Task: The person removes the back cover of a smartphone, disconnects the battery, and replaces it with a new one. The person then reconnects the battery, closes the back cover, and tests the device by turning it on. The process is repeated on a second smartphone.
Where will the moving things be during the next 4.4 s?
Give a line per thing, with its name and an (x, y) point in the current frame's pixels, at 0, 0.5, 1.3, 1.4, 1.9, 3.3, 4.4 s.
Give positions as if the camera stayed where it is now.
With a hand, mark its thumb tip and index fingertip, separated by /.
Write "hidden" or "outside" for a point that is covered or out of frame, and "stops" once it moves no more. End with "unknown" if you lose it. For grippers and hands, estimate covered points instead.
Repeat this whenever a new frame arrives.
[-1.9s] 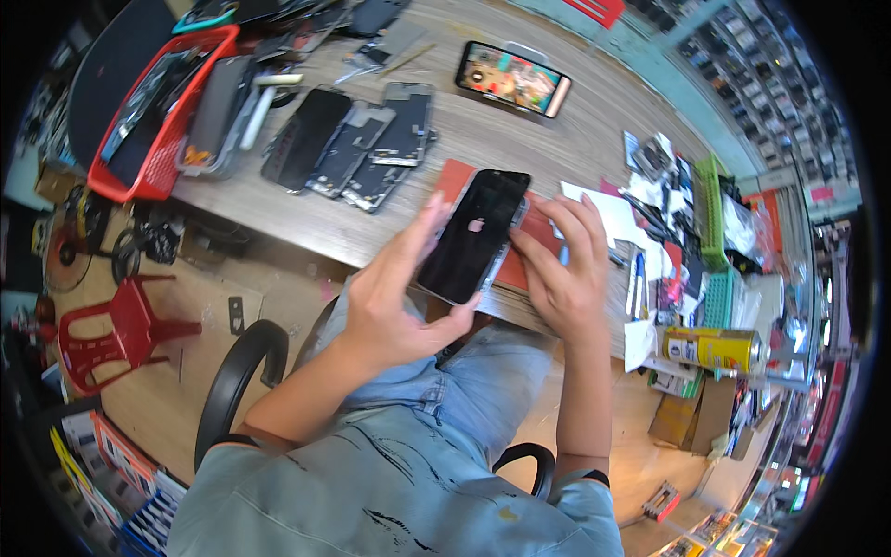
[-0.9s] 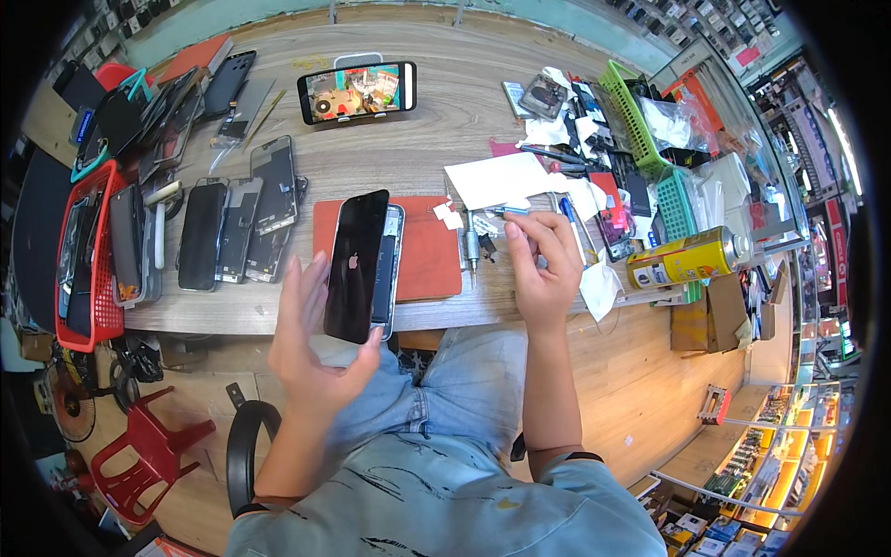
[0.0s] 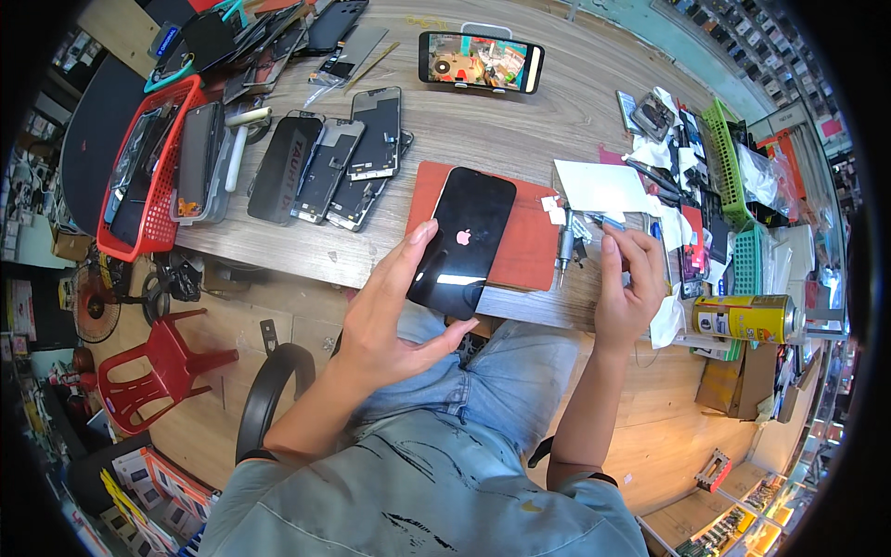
smartphone with light silver frame: (462, 242) (460, 243) (463, 241) (465, 242) (470, 241) (489, 202) (489, 202)
left hand: (460, 319)/(418, 223) (462, 320)/(426, 228) (462, 320)/(426, 229) (460, 320)/(426, 229) (459, 317)/(420, 230) (427, 269)/(397, 206) (307, 157)/(265, 99)

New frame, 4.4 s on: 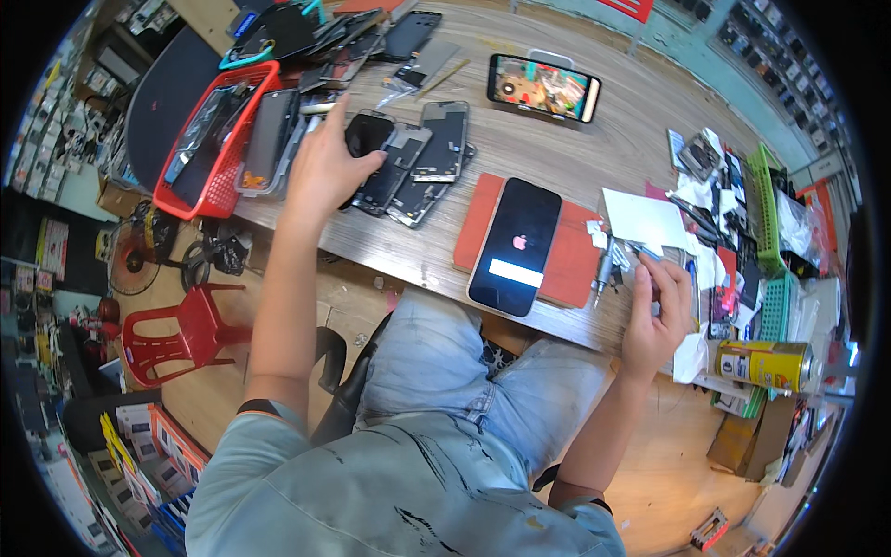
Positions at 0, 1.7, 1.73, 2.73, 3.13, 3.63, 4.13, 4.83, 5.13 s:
smartphone with dark frame: (359, 148) (541, 278) (540, 279) (553, 297) (553, 299) (541, 299) (567, 300) (574, 322) (570, 319)
left hand: (375, 154)/(341, 94) (518, 219)/(520, 174) (516, 219)/(520, 175) (536, 272)/(530, 200) (546, 293)/(526, 193) (539, 314)/(515, 191) (577, 332)/(546, 188) (557, 324)/(529, 195) (545, 305)/(526, 197)
right hand: (641, 269)/(646, 258) (557, 290)/(566, 233) (554, 291)/(567, 234) (535, 294)/(564, 251) (517, 311)/(554, 253) (581, 306)/(552, 244) (604, 326)/(577, 260) (615, 331)/(580, 258) (613, 325)/(586, 255)

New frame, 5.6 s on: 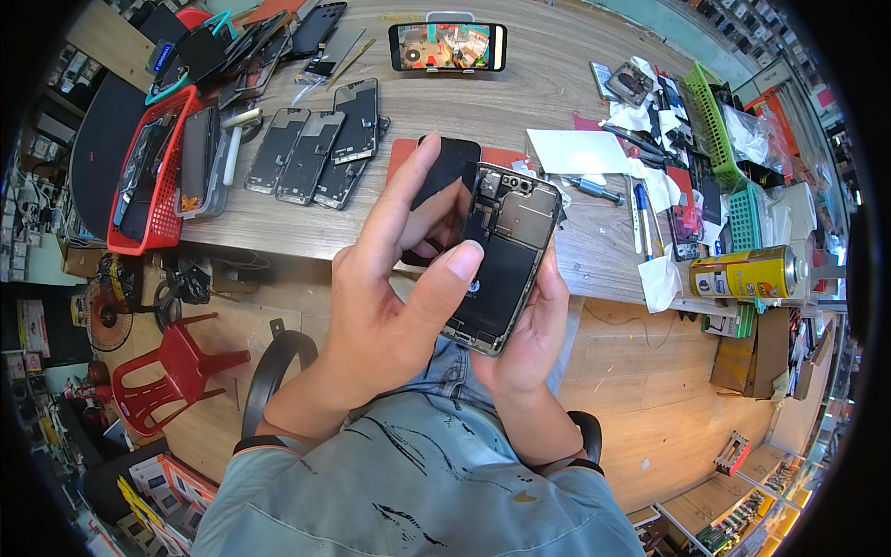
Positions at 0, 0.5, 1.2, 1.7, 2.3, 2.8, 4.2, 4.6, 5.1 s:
smartphone with dark frame: (498, 256) (518, 246) (531, 245) (531, 246) (534, 249) (543, 271) stops
left hand: (466, 250)/(427, 147) (535, 275)/(471, 145) (549, 283)/(491, 163) (548, 281)/(488, 156) (560, 288)/(496, 150) (494, 275)/(444, 152) (518, 366)/(497, 248) (518, 365)/(508, 259) (515, 361)/(502, 254)
right hand: (553, 257)/(514, 196) (569, 266)/(531, 205) (576, 268)/(540, 213) (574, 270)/(541, 210) (585, 273)/(544, 214) (627, 277)/(553, 213) (606, 283)/(562, 230) (589, 284)/(553, 240) (604, 283)/(558, 238)

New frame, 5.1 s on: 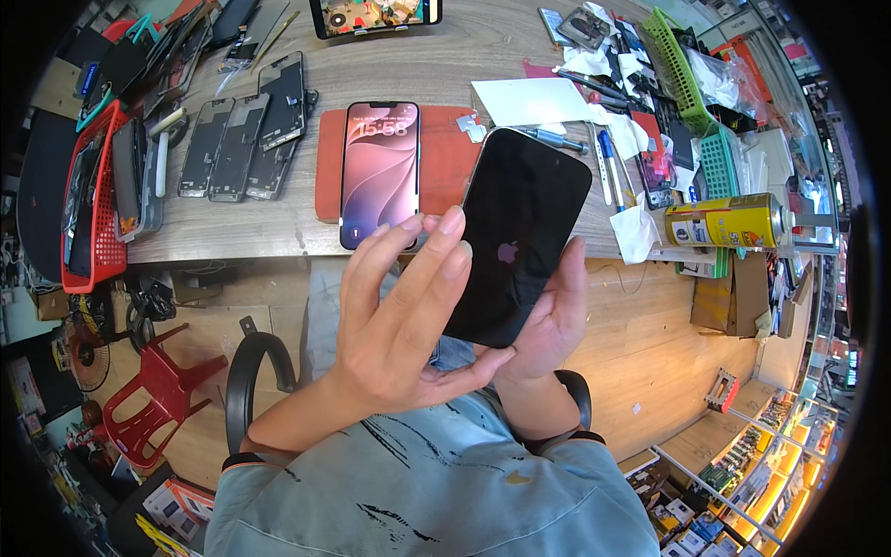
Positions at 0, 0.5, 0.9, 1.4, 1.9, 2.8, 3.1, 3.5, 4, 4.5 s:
smartphone with dark frame: (512, 238) (508, 238) (504, 246) (482, 241) (492, 240) (495, 248) (493, 251) (496, 257) (522, 279) (499, 256)
left hand: (486, 340)/(451, 230) (481, 337)/(441, 227) (496, 365)/(421, 217) (356, 399)/(372, 245) (373, 422)/(366, 242) (385, 427)/(375, 257) (396, 429)/(376, 256) (409, 441)/(380, 263) (497, 389)/(420, 256) (483, 344)/(431, 247)
right hand: (576, 244)/(518, 199) (584, 246)/(523, 191) (581, 251)/(527, 198) (516, 263)/(506, 181) (461, 278)/(526, 187) (470, 274)/(520, 198) (473, 268)/(515, 207) (475, 271)/(518, 215) (499, 272)/(533, 210) (587, 259)/(539, 204)

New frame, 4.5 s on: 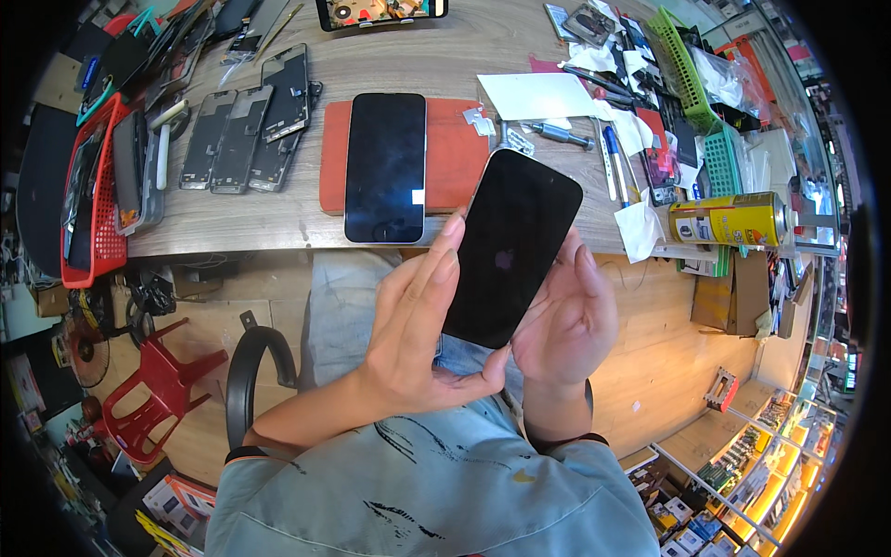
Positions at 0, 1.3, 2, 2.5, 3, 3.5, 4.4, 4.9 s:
smartphone with dark frame: (507, 249) (567, 217) (579, 202) stops
left hand: (488, 338)/(439, 238) (450, 325)/(459, 302) (447, 315)/(454, 294) (446, 321)/(454, 300) (345, 209)/(302, 126) (334, 210)/(300, 126) (351, 216)/(300, 131) (342, 208)/(307, 131)
right hand: (594, 253)/(546, 198) (617, 205)/(596, 179) (538, 225)/(613, 171) (549, 221)/(627, 177) (432, 247)/(454, 183) (417, 253)/(438, 178) (453, 258)/(461, 205) (461, 225)/(440, 193)

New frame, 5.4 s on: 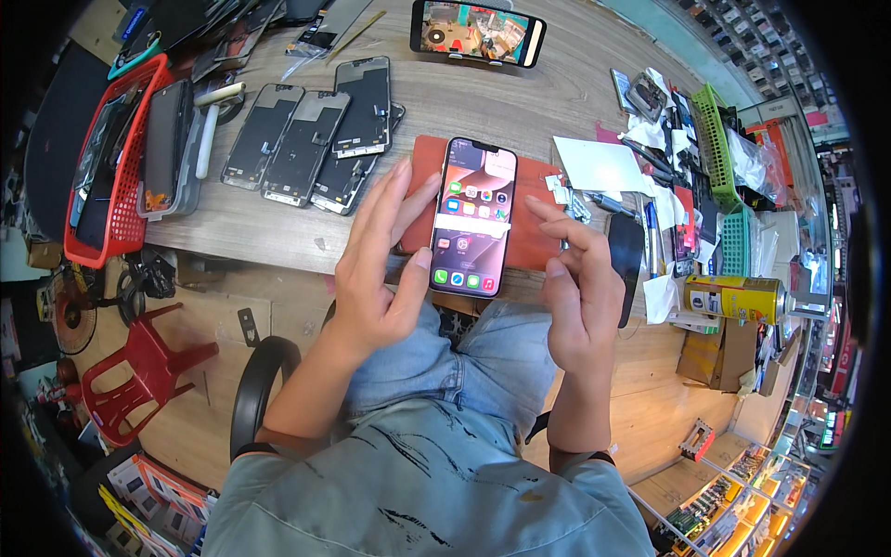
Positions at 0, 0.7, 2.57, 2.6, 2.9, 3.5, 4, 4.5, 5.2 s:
left hand: (411, 250)/(398, 166) (411, 253)/(396, 168) (412, 249)/(399, 166) (412, 249)/(399, 166) (415, 246)/(406, 165) (465, 287)/(417, 172) (446, 276)/(395, 170) (445, 288)/(445, 179) (396, 268)/(432, 174)
right hand: (559, 267)/(550, 230) (539, 272)/(536, 242) (531, 299)/(536, 250) (530, 301)/(535, 252) (537, 311)/(540, 262) (560, 305)/(534, 234) (579, 216)/(589, 204) (559, 205)/(568, 186) (564, 204)/(568, 196)

